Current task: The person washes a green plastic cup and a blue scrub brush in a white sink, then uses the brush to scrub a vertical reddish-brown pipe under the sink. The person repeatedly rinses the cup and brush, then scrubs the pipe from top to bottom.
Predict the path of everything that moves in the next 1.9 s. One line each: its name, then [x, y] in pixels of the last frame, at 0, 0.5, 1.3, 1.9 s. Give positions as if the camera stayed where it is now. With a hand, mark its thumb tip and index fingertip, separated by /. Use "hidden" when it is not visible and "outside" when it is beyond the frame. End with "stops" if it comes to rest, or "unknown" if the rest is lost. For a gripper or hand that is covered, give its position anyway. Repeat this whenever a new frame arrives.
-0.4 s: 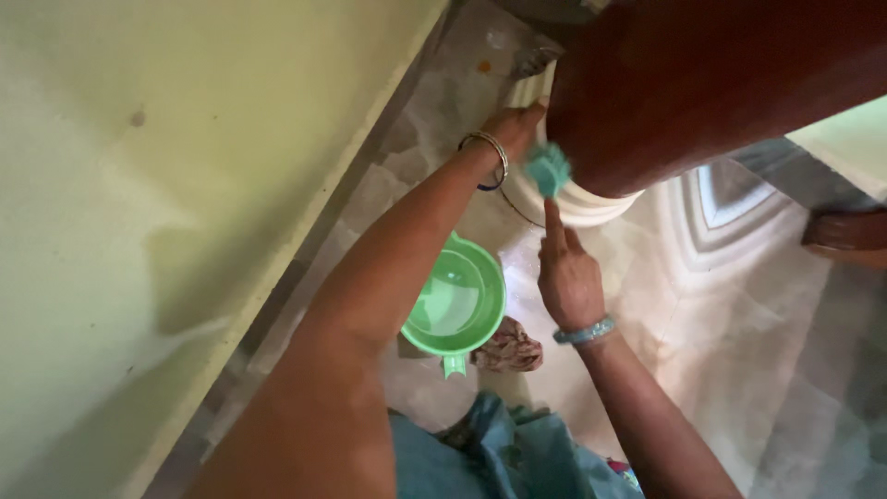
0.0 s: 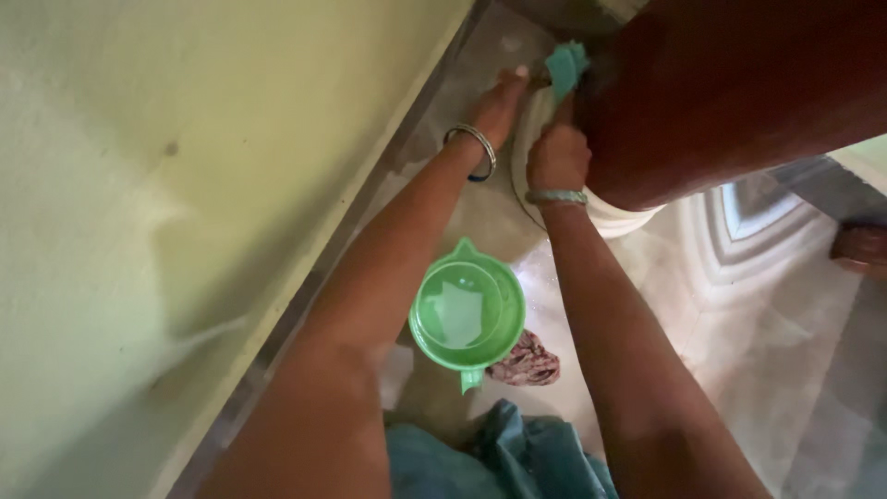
teal scrub brush: [565, 72] [544, 127] [523, 149] [545, 56]
left hand: [523, 70]/[520, 85] [506, 71]/[501, 111] [516, 115]/[508, 175] [519, 179]/[494, 229]
right hand: [545, 140]/[559, 111] [538, 196]/[556, 145] [530, 200]/[533, 157] [540, 112]/[546, 109]

